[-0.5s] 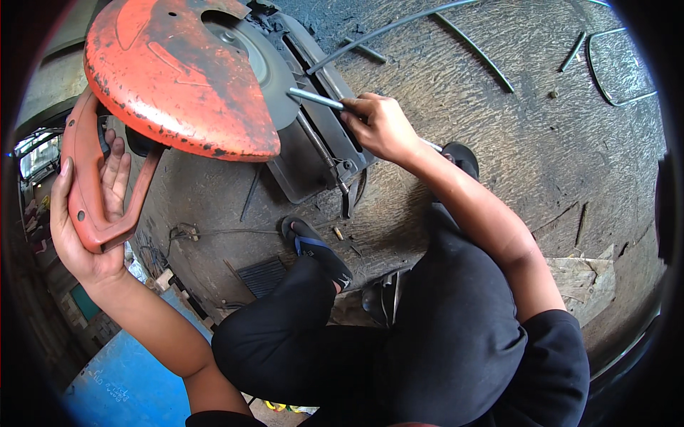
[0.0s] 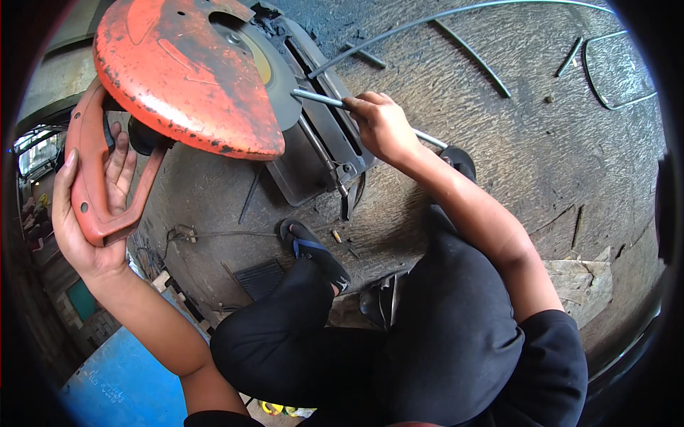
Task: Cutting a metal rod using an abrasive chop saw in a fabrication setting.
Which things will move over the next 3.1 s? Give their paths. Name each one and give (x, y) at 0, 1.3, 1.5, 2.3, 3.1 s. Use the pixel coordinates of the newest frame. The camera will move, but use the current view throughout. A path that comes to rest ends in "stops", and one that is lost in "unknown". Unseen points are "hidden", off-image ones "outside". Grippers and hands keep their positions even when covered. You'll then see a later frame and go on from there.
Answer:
short metal rod: (366, 112) hidden hidden (70, 311) (235, 280)
chop saw head with orange guard and handle: (185, 83) (181, 69) stops

